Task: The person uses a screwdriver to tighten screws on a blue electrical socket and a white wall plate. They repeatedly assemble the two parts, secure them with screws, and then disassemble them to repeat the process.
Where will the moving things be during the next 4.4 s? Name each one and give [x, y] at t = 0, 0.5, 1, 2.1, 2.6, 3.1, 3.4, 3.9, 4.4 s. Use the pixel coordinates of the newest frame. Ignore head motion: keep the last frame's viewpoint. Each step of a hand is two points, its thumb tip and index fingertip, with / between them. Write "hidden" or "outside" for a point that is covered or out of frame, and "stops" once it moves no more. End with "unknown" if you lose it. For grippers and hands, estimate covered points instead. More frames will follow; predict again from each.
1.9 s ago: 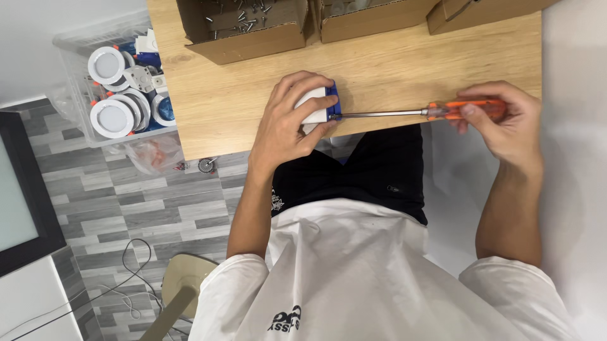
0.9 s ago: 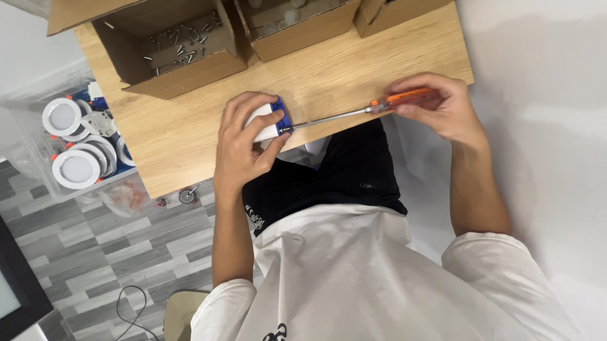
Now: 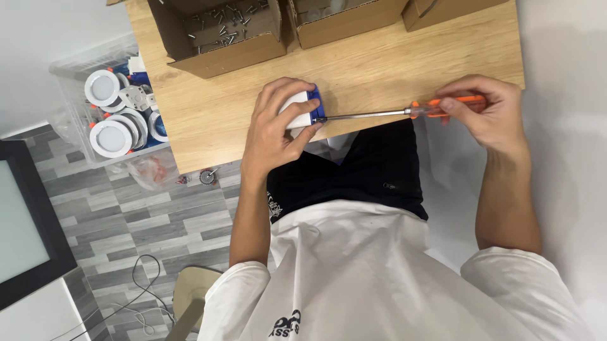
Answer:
orange-handled screwdriver: [406, 112] [405, 109] [406, 107] [426, 115] [431, 84] [401, 64] [384, 62] [380, 64] [380, 64]
white socket housing: [298, 110] [297, 107] [297, 108] [294, 110] [298, 117] [292, 110] [302, 117] [300, 115] [316, 111]
left hand: [323, 119]/[316, 105] [322, 118]/[317, 105] [312, 119]/[314, 105] [328, 120]/[323, 126] [310, 114]/[310, 106] [243, 21]/[243, 15] [336, 134]/[326, 80] [332, 127]/[333, 88] [332, 129]/[326, 86]
right hand: [440, 100]/[441, 95] [443, 89]/[436, 95] [439, 97]/[435, 88] [462, 128]/[477, 111] [467, 97]/[485, 80] [423, 82]/[432, 67] [407, 77]/[412, 69] [335, 133]/[330, 73] [324, 131]/[317, 72]

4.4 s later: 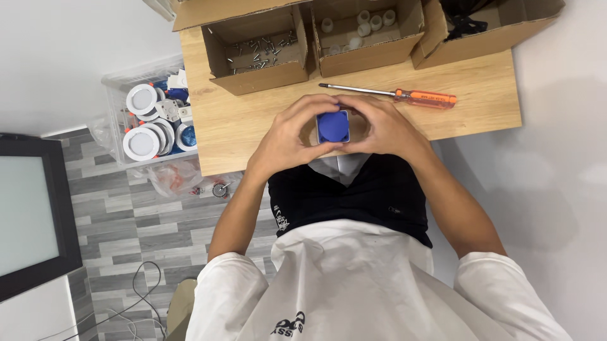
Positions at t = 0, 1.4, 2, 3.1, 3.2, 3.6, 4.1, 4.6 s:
blue socket with flip lid: [332, 127] outside outside [353, 5] outside outside outside outside
black rubber gasket: hidden outside outside [389, 4] [470, 7] outside hidden hidden
left hand: [342, 146]/[341, 109] outside outside outside/[372, 1] outside outside outside outside
right hand: [335, 150]/[333, 98] [330, 151]/[331, 105] [381, 60]/[403, 34] [414, 37]/[420, 49] [513, 20]/[499, 21] outside [454, 45]/[452, 41] [375, 96]/[377, 89]

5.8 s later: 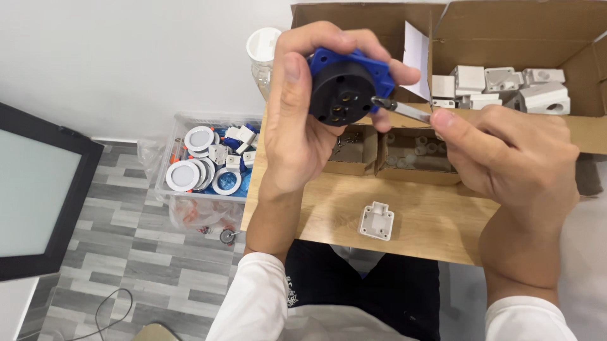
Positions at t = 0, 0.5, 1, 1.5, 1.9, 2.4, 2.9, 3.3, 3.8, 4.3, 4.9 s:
orange-handled screwdriver: [436, 120] [439, 115] [423, 124] [436, 122] [429, 129] [431, 129] [429, 128] [426, 135] [423, 137] [422, 131] [409, 139]
blue socket with flip lid: [346, 88] [359, 87] [355, 93] [344, 89] [365, 100] [368, 101] [369, 96] [379, 103] [357, 88] [365, 89] [364, 93]
left hand: [296, 62]/[345, 47] [316, 58]/[362, 54] [319, 57]/[359, 68] [298, 55]/[338, 61] [322, 65]/[359, 70] [322, 65]/[363, 69] [324, 59]/[365, 64] [340, 64]/[377, 74] [309, 53]/[352, 55] [316, 55]/[359, 56] [319, 54]/[362, 64]
right hand: [449, 119]/[441, 116] [466, 108]/[441, 112] [455, 122]/[428, 121] [462, 120]/[440, 119] [452, 123]/[429, 126] [448, 126]/[428, 125] [449, 131]/[427, 124] [451, 143]/[425, 135] [452, 131]/[424, 133] [456, 120]/[420, 128] [446, 146]/[412, 137]

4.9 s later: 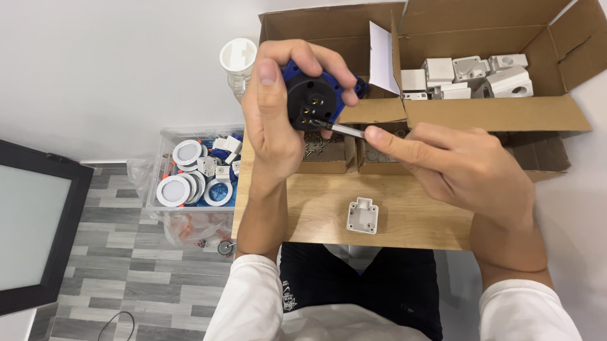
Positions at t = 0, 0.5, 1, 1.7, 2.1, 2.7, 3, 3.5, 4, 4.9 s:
orange-handled screwdriver: [372, 136] [372, 141] [454, 114] [456, 172] [454, 178] [466, 172] [466, 170] [463, 168] [463, 161] [515, 139]
blue socket with flip lid: [314, 99] [308, 103] [345, 105] [389, 129] [390, 132] [395, 130] [396, 131] [394, 131] [393, 128] [400, 133]
left hand: [265, 67]/[311, 72] [263, 79]/[304, 78] [360, 140]/[340, 71] [403, 150]/[408, 87] [400, 159]/[407, 99] [386, 155]/[405, 75] [391, 162]/[400, 84] [389, 160]/[395, 84] [381, 150]/[399, 85] [392, 155]/[413, 99]
right hand: [411, 140]/[376, 134] [396, 154]/[371, 137] [455, 123]/[447, 109] [392, 180]/[421, 113] [387, 175]/[418, 128] [401, 166]/[427, 123] [394, 172]/[427, 121] [394, 168]/[424, 122] [384, 151]/[423, 116] [479, 121]/[432, 96]

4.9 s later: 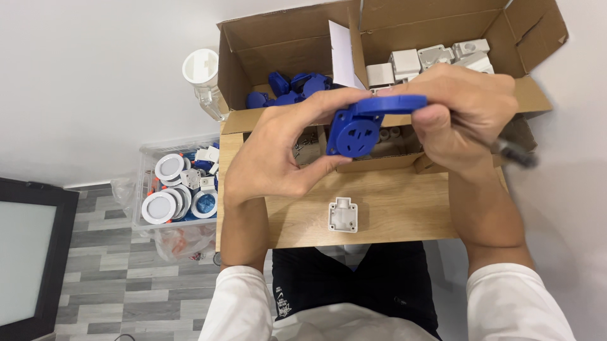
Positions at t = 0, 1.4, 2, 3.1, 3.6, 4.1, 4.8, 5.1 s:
orange-handled screwdriver: [465, 128] [469, 93] [466, 102] [431, 131] [435, 113] [434, 123] [438, 127] [442, 127]
blue socket with flip lid: [356, 132] [361, 143] [357, 138] [349, 124] [348, 104] [352, 106] [355, 111] [358, 112]
left hand: [352, 154]/[364, 97] [353, 173]/[371, 112] [354, 169]/[364, 104] [351, 180]/[348, 76] [351, 130]/[364, 71] [340, 116]/[359, 76] [334, 123]/[347, 73] [334, 127]/[348, 77]
right hand: [426, 114]/[385, 91] [430, 76]/[436, 127] [419, 92]/[405, 117] [363, 159]/[373, 90] [380, 108]/[382, 54] [371, 126]/[375, 68] [374, 127]/[377, 82] [377, 122]/[381, 82]

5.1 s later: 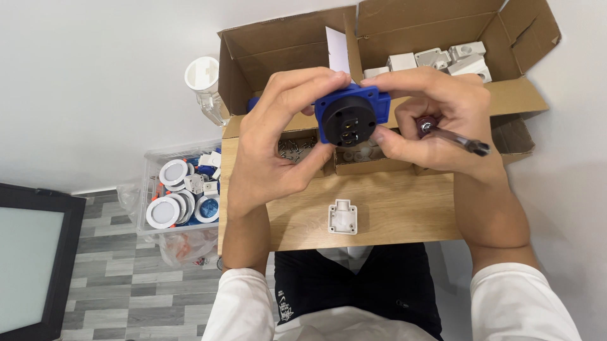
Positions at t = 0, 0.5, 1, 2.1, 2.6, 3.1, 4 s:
orange-handled screwdriver: [432, 129] [431, 130] [364, 185] [350, 203] [408, 160] [442, 162] [445, 172]
blue socket with flip lid: [350, 116] [345, 110] [271, 67] hidden hidden hidden hidden
white socket housing: [342, 217] [342, 217] [342, 217] [332, 214] [351, 113] [338, 131] [340, 163]
left hand: [327, 130]/[338, 82] [353, 141]/[341, 69] [285, 78]/[276, 47] [252, 55]/[241, 51] [348, 156]/[338, 64] [341, 173]/[312, 101] [340, 173]/[348, 134]
right hand: [370, 125]/[372, 86] [369, 113]/[370, 101] [341, 200]/[311, 180] [343, 232]/[320, 215] [366, 121]/[348, 117] [359, 165]/[401, 111] [371, 182]/[387, 135]

